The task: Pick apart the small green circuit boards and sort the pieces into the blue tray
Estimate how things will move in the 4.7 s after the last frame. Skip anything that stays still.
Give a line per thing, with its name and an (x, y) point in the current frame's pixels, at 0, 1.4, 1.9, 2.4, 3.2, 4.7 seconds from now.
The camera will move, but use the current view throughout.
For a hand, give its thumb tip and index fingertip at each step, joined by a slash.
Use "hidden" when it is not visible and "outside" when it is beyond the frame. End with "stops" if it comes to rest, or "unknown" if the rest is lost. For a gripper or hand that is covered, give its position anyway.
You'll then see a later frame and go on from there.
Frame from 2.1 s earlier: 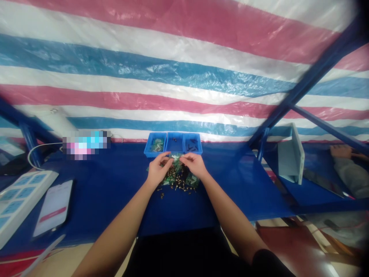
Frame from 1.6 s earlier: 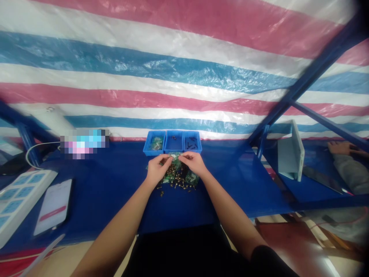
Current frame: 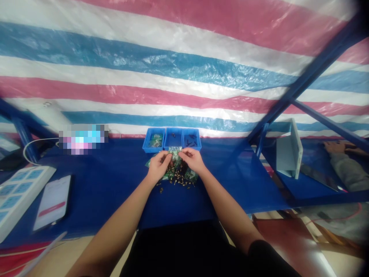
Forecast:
left hand: (172, 157)/(172, 158) (172, 156)/(169, 150) (171, 156)/(170, 154) stops

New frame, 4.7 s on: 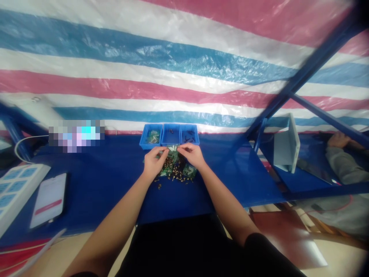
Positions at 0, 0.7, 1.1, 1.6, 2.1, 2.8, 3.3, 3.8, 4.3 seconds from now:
small green circuit board: (173, 148) (172, 149) (172, 150) (172, 150) (173, 149) (155, 139) stops
small green circuit board: hidden hidden hidden hidden hidden hidden hidden (176, 161) (174, 154)
left hand: (168, 152)/(167, 150) (168, 152)/(168, 150) (167, 152)/(167, 153) (168, 152)/(168, 151) (169, 153)/(169, 151) (153, 143)/(152, 139) (157, 147)/(158, 144) (161, 149)/(163, 146) (170, 155)/(171, 152)
right hand: (179, 150)/(179, 149) (178, 150)/(178, 150) (177, 151)/(177, 151) (178, 150)/(179, 150) (179, 149)/(178, 149) (180, 149)/(178, 148) (183, 152)/(180, 152) (180, 163)/(179, 161) (177, 155)/(176, 155)

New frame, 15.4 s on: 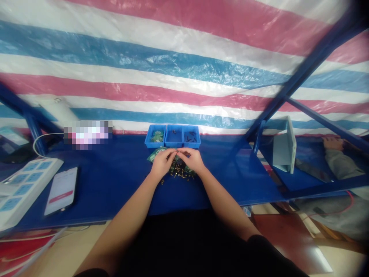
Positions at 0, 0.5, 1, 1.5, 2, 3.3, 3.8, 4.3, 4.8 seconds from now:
small black plastic piece: hidden hidden hidden hidden (178, 151) (188, 133) hidden hidden hidden
right hand: (178, 154)/(177, 150) (179, 154)/(177, 150) (179, 154)/(177, 150) (179, 154)/(177, 150) (179, 154)/(177, 151) (189, 133)/(188, 132) (186, 128)/(187, 127) (178, 142)/(179, 145) (181, 158)/(181, 158)

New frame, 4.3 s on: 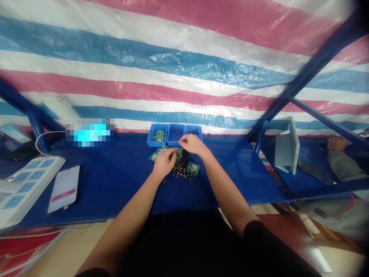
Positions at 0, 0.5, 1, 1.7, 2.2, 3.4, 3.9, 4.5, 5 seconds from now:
right hand: (180, 142)/(181, 145) (183, 158)/(183, 158) (184, 160)/(181, 161) (186, 157)/(182, 158) (184, 151)/(183, 149) (181, 153)/(179, 150) stops

